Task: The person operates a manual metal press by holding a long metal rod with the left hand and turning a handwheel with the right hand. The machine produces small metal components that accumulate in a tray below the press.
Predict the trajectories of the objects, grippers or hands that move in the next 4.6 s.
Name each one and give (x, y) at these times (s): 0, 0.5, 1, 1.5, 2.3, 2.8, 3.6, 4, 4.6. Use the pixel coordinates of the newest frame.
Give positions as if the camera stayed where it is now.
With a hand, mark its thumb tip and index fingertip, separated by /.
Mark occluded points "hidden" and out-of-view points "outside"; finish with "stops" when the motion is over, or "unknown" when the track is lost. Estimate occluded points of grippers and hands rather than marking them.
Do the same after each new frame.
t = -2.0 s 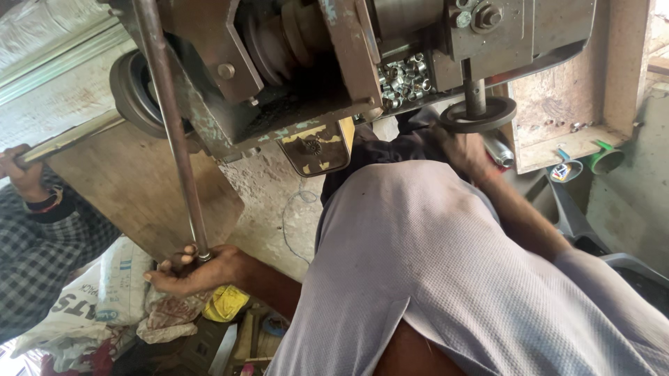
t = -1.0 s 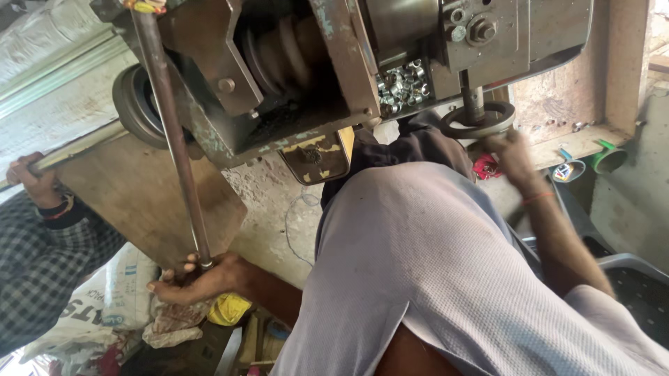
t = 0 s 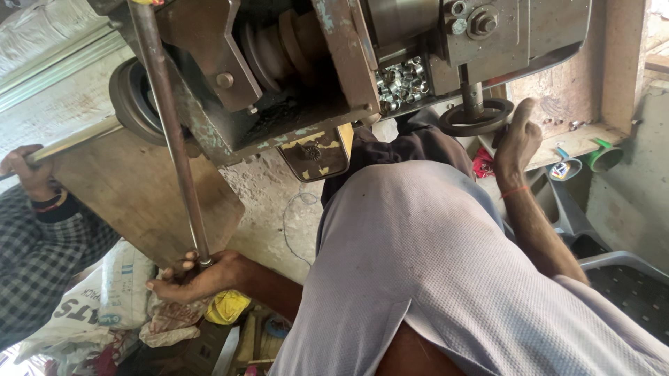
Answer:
right hand: (531, 107)/(504, 139) (490, 128)/(485, 128) (455, 135)/(456, 135) (450, 130)/(453, 138) (453, 128)/(455, 145) (461, 148)/(455, 141) (450, 139)/(448, 145) (531, 108)/(494, 130) (461, 134)/(457, 127)

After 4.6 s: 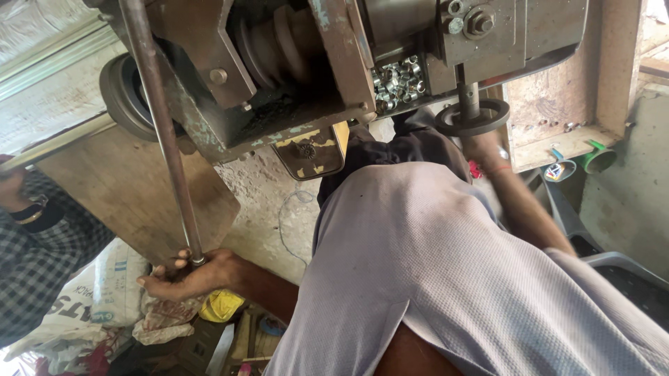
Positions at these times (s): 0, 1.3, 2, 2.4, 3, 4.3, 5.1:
right hand: (460, 130)/(456, 123) (504, 116)/(476, 127) (471, 123)/(463, 138) (484, 129)/(478, 127) (454, 139)/(450, 137) (443, 126)/(444, 127) (447, 139)/(451, 134)

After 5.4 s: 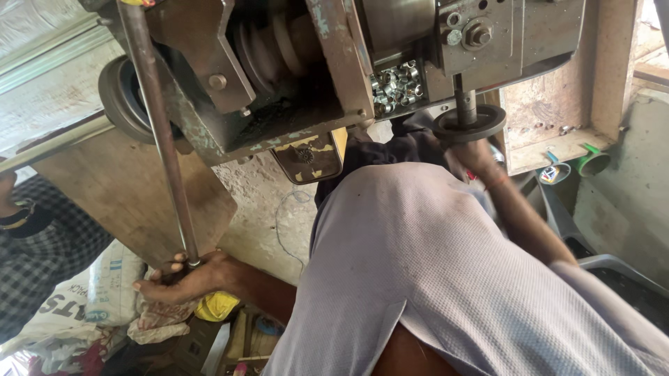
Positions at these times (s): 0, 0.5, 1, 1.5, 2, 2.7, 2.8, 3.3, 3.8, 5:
left hand: (136, 285)/(157, 278) (139, 286)/(160, 275) (138, 288)/(157, 277) (146, 287)/(163, 273) (138, 285)/(158, 276) (138, 287)/(159, 276) (137, 287)/(160, 277) (137, 289)/(151, 278) (152, 286)/(171, 269) (139, 287)/(161, 277)
right hand: (455, 139)/(453, 128) (524, 106)/(489, 126) (434, 132)/(440, 142) (447, 136)/(445, 136) (477, 130)/(476, 119) (524, 110)/(485, 125) (530, 105)/(494, 134) (455, 126)/(452, 124) (459, 122)/(453, 117) (523, 108)/(488, 132)

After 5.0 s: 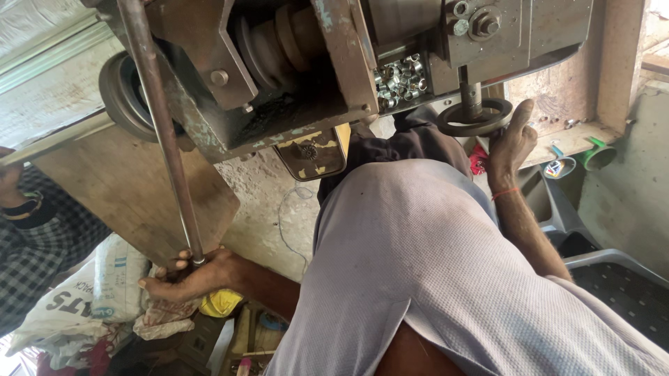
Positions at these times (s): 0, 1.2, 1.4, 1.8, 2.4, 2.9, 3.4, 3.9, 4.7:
right hand: (527, 105)/(491, 129) (465, 123)/(457, 117) (451, 138)/(447, 133) (447, 128)/(445, 137) (529, 105)/(491, 126) (441, 127)/(446, 129) (461, 138)/(456, 134) (478, 127)/(476, 115) (532, 104)/(491, 119)

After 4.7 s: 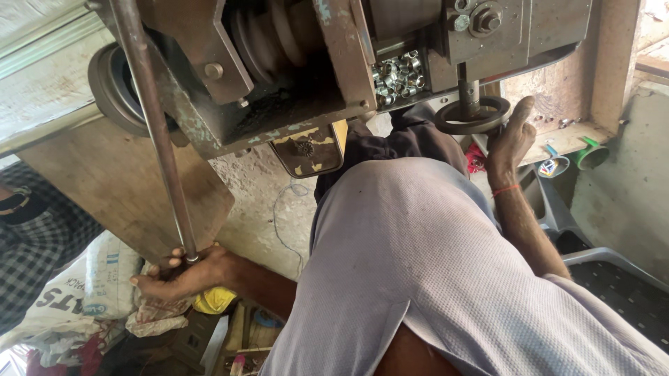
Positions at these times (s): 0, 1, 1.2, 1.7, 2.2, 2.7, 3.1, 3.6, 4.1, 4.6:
right hand: (531, 102)/(489, 117) (458, 118)/(443, 116) (449, 132)/(453, 131) (448, 130)/(446, 141) (529, 104)/(490, 120) (436, 126)/(439, 132) (456, 150)/(454, 153) (448, 138)/(443, 144) (483, 117)/(463, 137) (535, 103)/(496, 125)

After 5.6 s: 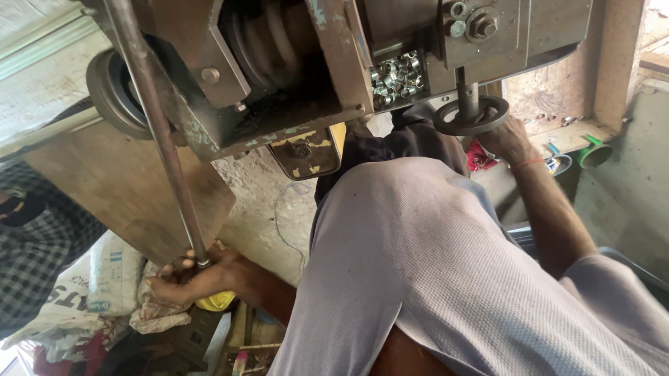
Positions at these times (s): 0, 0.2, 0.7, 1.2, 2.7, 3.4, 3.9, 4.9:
right hand: (461, 123)/(457, 117) (451, 139)/(448, 134) (482, 120)/(464, 138) (533, 102)/(493, 122) (481, 121)/(476, 108) (529, 104)/(495, 130) (440, 132)/(441, 136) (455, 139)/(452, 129)

